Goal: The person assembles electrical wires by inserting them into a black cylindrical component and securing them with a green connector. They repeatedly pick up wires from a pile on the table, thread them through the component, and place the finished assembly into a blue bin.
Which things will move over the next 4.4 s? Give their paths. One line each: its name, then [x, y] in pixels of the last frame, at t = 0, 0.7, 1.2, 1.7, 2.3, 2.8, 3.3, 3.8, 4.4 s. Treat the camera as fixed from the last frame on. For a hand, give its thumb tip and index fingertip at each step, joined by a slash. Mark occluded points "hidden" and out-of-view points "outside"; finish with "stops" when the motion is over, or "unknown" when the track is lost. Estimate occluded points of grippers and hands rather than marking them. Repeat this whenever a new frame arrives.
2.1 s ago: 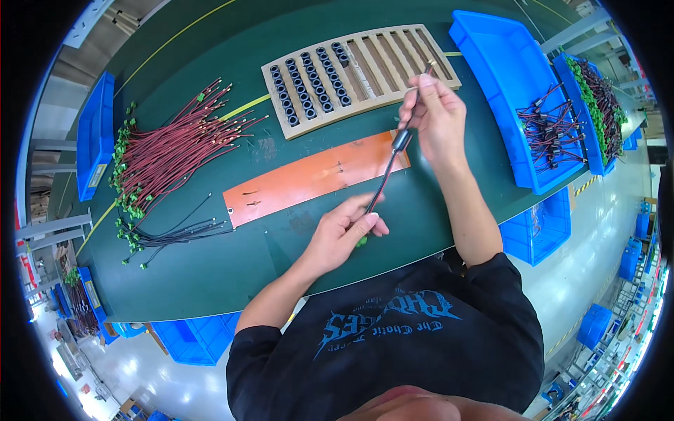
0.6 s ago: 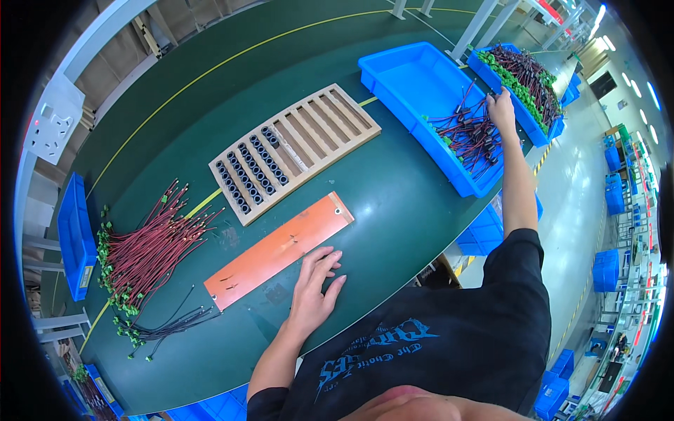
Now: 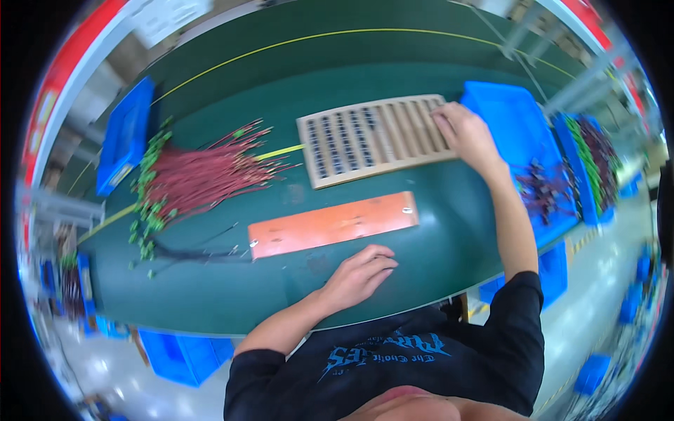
black cylindrical ferrite core: [373, 125] [383, 125] [385, 124] [386, 124] [387, 123] [387, 123] [406, 118] hidden hidden
red wire with green connector: hidden hidden [202, 175] [193, 206] [200, 241] [99, 200] hidden hidden [397, 234]
black wire with green connector: hidden hidden hidden hidden [202, 246] [111, 200] [185, 188] [359, 176] [397, 234]
left hand: [390, 274]/[395, 265] [202, 198]/[205, 188] [191, 179]/[191, 173] [168, 206]/[169, 197] [187, 242]/[187, 238] [82, 186]/[81, 180] [231, 179]/[232, 180] [349, 197]/[336, 201] [384, 245]/[388, 248]
right hand: [444, 120]/[445, 114] [380, 125]/[390, 119] [379, 124]/[388, 120] [382, 124]/[388, 120] [382, 123]/[388, 119] [382, 123]/[389, 120] [409, 114]/[405, 110] [416, 193]/[404, 184] [404, 207]/[400, 218]

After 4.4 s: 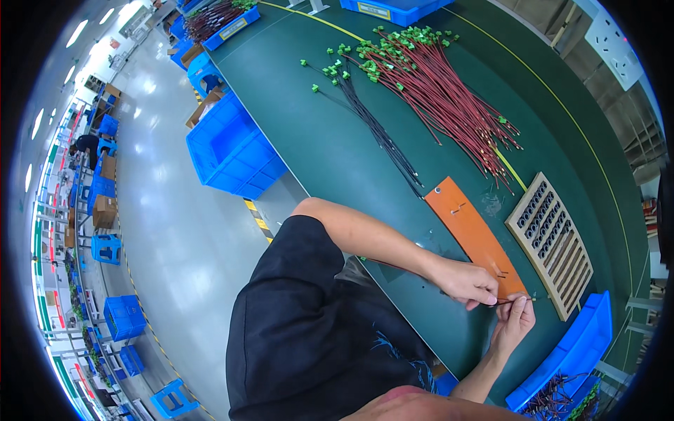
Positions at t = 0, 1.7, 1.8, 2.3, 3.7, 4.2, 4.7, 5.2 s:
black cylindrical ferrite core: hidden [512, 304] [520, 301] [525, 296] [521, 286] [493, 235] [494, 240] [497, 239]
red wire with green connector: [499, 303] [447, 296] [443, 296] [437, 296] [532, 298] [518, 258] [513, 256] [510, 251]
black wire with green connector: [499, 303] [432, 295] [427, 293] [426, 293] [500, 273] [516, 266] [511, 262] [508, 263]
left hand: [490, 300]/[482, 304] [489, 287]/[481, 303] [488, 287]/[479, 301] [484, 292]/[481, 301] [469, 265]/[460, 268] [448, 190]/[456, 186] [444, 193]/[456, 187] [441, 196]/[455, 181]
right hand: [521, 296]/[510, 298] [503, 288]/[522, 270] [514, 292]/[529, 276] [537, 296]/[528, 290] [524, 284]/[516, 270] [494, 226]/[483, 219] [492, 231]/[481, 226] [498, 231]/[486, 226]

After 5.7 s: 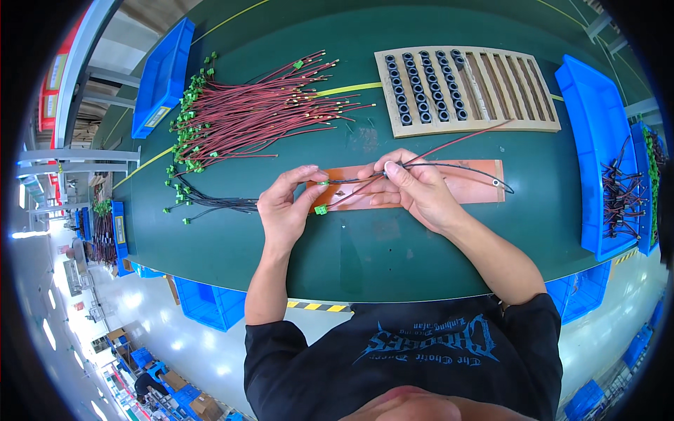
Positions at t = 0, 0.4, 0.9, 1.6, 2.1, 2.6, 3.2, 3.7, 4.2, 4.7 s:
black cylindrical ferrite core: [399, 167] [400, 168] [404, 167] [400, 170] [397, 170] [392, 168] [383, 173] [396, 176] [439, 159] [437, 162]
red wire with green connector: [419, 158] [420, 159] [426, 160] [433, 159] [437, 159] [440, 152] [353, 144] [389, 146] [432, 143] [432, 150]
black wire with green connector: [437, 164] [436, 166] [430, 165] [424, 167] [424, 169] [422, 157] [355, 149] [390, 149] [425, 144] [428, 153]
left hand: [319, 188]/[312, 167] [323, 187]/[318, 167] [328, 186]/[327, 167] [330, 205]/[327, 194] [330, 198]/[328, 188] [331, 196]/[331, 184] [303, 136]/[313, 108] [377, 145]/[381, 140] [404, 161]/[404, 149] [411, 167]/[408, 157]
right hand: [392, 164]/[379, 170] [391, 165]/[379, 171] [394, 165]/[382, 169] [388, 167]/[377, 171] [386, 170]/[377, 171] [384, 171]/[374, 154] [372, 179]/[371, 173] [387, 181]/[386, 172] [448, 154]/[441, 149] [446, 157]/[441, 153]

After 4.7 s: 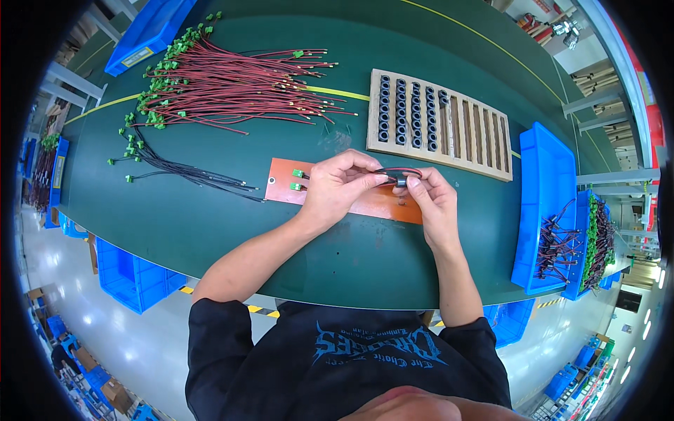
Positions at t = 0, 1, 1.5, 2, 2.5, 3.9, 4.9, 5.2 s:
black cylindrical ferrite core: [400, 181] [396, 186] [391, 183] [392, 189] [387, 192] [380, 201] stops
red wire with green connector: [399, 169] [402, 194] [394, 175] [395, 181] [389, 186] [377, 203] [377, 196] [380, 195]
black wire with green connector: [395, 172] [400, 196] [390, 177] [391, 183] [386, 188] [378, 198] stops
left hand: [376, 180]/[376, 170] [379, 193]/[382, 192] [380, 189]/[373, 186] [379, 194]/[370, 191] [382, 199]/[376, 187] [379, 214]/[387, 187] [370, 204]/[371, 192] [373, 205]/[374, 193]
right hand: [411, 179]/[405, 175] [405, 187]/[416, 182] [401, 193]/[403, 174] [399, 192]/[403, 172] [415, 188]/[412, 184] [407, 195]/[409, 203] [423, 198]/[431, 207] [424, 199]/[431, 206]

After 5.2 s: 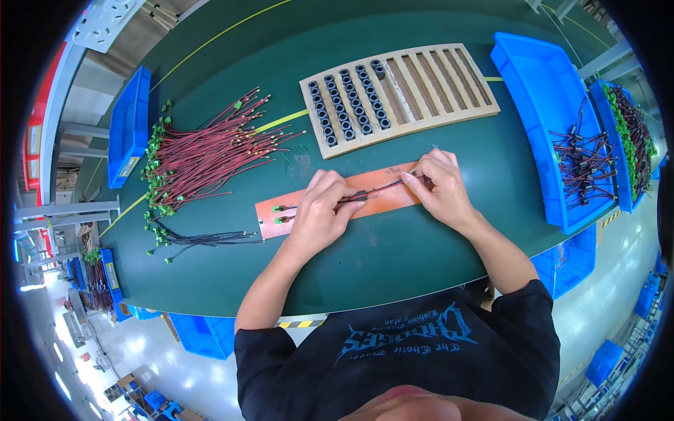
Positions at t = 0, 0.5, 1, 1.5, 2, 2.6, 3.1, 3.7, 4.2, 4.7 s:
black cylindrical ferrite core: [359, 196] [361, 196] [360, 195] [358, 195] [359, 194] [361, 196] [368, 193] [362, 199] [357, 188] [349, 206]
red wire with green connector: [359, 194] [361, 193] [364, 193] [361, 192] [359, 190] [361, 193] [379, 190] [354, 200] [349, 191] [368, 196]
black wire with green connector: [353, 197] [357, 194] [363, 195] [358, 193] [352, 195] [356, 197] [377, 191] [351, 200] [345, 193] [364, 199]
left hand: [358, 205]/[352, 194] [351, 200]/[354, 186] [355, 201]/[362, 190] [350, 197]/[353, 190] [363, 199]/[357, 192] [361, 205]/[358, 194] [379, 196]/[376, 181] [405, 189]/[406, 185] [391, 185]/[392, 177] [349, 214]/[353, 198]
right hand: [406, 177]/[417, 181] [406, 176]/[420, 181] [405, 177]/[421, 181] [404, 178]/[418, 180] [409, 176]/[423, 182] [410, 178]/[423, 182] [415, 176]/[428, 180] [418, 178]/[431, 184] [414, 164]/[428, 171] [407, 169]/[418, 185]

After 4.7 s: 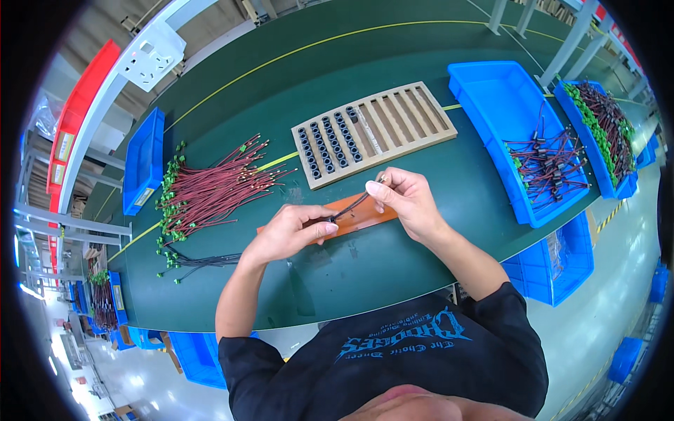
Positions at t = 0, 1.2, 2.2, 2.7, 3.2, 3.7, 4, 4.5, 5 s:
black cylindrical ferrite core: [330, 220] [566, 144] hidden hidden hidden hidden hidden hidden hidden
red wire with green connector: [344, 212] [560, 146] hidden hidden hidden hidden hidden hidden hidden
black wire with green connector: [341, 214] [560, 146] hidden hidden hidden hidden hidden hidden hidden
black cylindrical ferrite core: [353, 117] [353, 117] [357, 113] [357, 112] [357, 111] [358, 110] [357, 112] [357, 111] [345, 153]
red wire with green connector: hidden hidden [212, 221] [202, 234] [212, 254] [149, 242] [96, 241] [136, 224] [281, 201]
black wire with green connector: hidden hidden hidden hidden [217, 259] [164, 253] [114, 242] [140, 241] [291, 194]
left hand: [331, 228]/[335, 217] [378, 249]/[380, 238] [208, 206]/[207, 201] [191, 232]/[189, 226] [209, 258]/[209, 252] [140, 242]/[142, 239] [101, 235]/[98, 230] [124, 205]/[122, 199] [275, 209]/[272, 205]
right hand: [370, 185]/[382, 199] [578, 113]/[583, 114] [360, 111]/[369, 107] [363, 111]/[363, 100] [364, 111]/[364, 104] [363, 112]/[363, 104] [363, 113]/[365, 104] [362, 109]/[364, 101] [371, 134]/[357, 139]

